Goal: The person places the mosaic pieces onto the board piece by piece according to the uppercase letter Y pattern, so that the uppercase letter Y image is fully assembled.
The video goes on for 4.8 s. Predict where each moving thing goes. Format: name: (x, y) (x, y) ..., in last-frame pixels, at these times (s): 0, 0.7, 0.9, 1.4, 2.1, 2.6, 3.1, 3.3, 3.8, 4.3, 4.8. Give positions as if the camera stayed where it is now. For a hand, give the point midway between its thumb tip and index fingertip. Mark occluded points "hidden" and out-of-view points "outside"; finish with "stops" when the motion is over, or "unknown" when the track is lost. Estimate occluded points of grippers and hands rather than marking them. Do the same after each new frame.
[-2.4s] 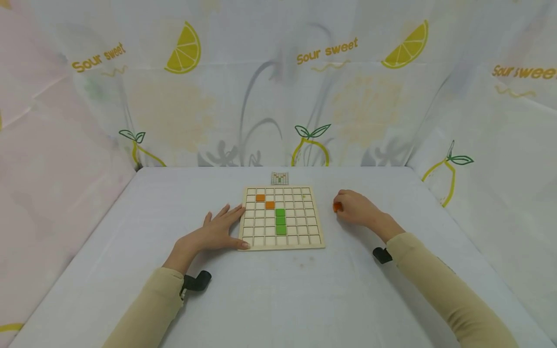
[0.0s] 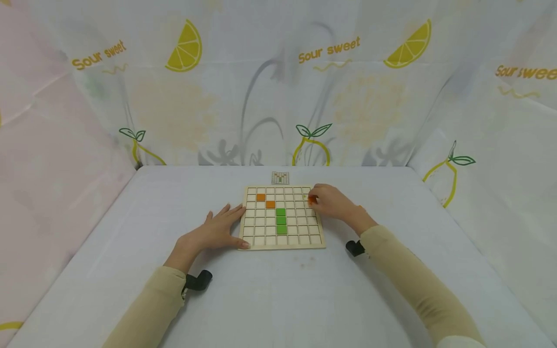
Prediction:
orange square mosaic tile: (312, 199) (303, 199) (301, 199) (298, 200) (291, 201) stops
right hand: (307, 203) (298, 203) (296, 203) (293, 202) (286, 204) (285, 205) (285, 206) (285, 206) (285, 205) (292, 203) (300, 203)

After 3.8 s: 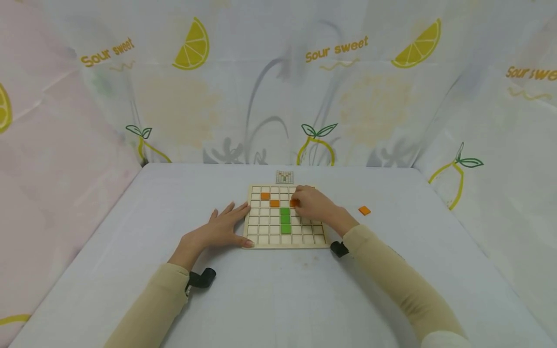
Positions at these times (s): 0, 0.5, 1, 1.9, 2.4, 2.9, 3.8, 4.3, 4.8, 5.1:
right hand: (289, 204) (296, 203) (305, 202) (321, 203) (329, 203) (341, 205) (354, 210) (361, 212) stops

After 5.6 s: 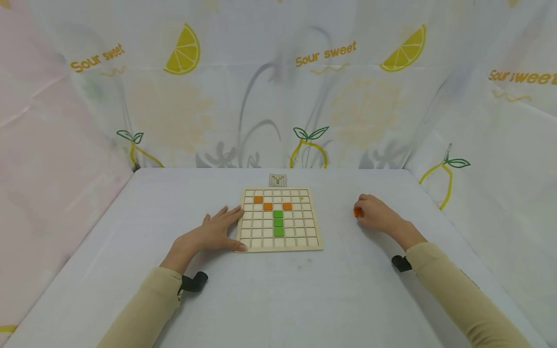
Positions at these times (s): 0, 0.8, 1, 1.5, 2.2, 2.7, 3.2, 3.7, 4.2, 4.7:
orange square mosaic tile: (358, 212) (356, 211) (355, 211) (351, 207) (343, 206) (335, 205) (328, 202) (321, 198) (313, 197) (304, 197)
right hand: (355, 216) (354, 214) (352, 214) (347, 212) (339, 211) (331, 209) (325, 206) (317, 201) (308, 199) (299, 200)

